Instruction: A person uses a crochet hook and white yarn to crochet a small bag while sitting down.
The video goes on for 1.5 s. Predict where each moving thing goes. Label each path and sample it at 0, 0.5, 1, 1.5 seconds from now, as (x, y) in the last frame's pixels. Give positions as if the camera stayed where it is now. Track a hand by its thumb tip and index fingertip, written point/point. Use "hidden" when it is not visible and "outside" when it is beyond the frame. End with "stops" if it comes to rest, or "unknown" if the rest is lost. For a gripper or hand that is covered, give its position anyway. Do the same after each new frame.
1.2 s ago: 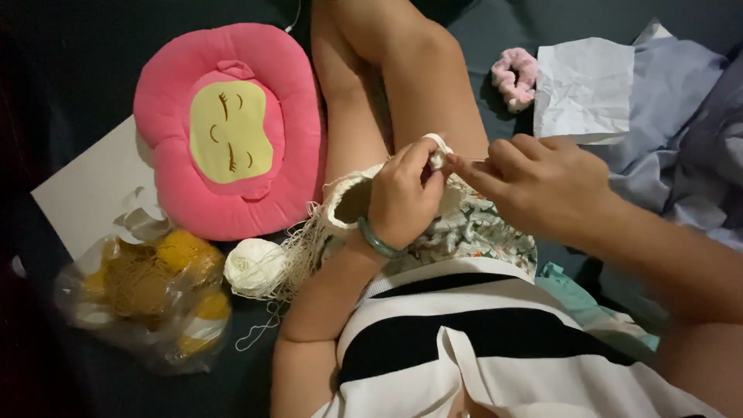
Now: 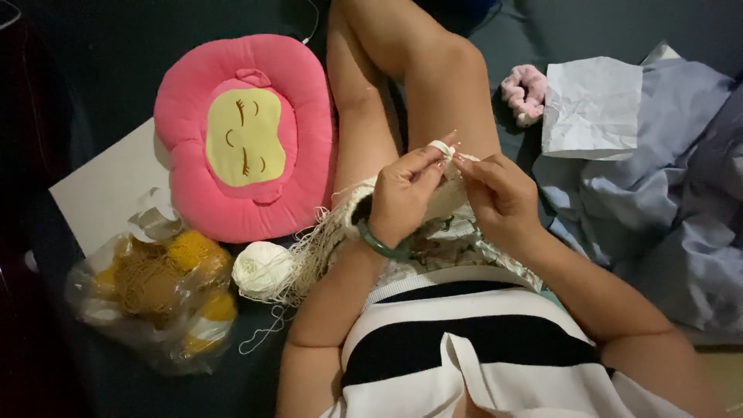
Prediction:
white crocheted bag: (439, 200) (437, 190) (419, 189) (423, 214)
crochet hook: (460, 158) (453, 151) (443, 152) (477, 174)
left hand: (445, 162)/(457, 144) (438, 156)/(442, 125) (424, 153)/(441, 132) (442, 177)/(441, 181)
right hand: (470, 173)/(457, 164) (457, 167)/(452, 162) (460, 160)/(442, 149) (493, 183)/(462, 178)

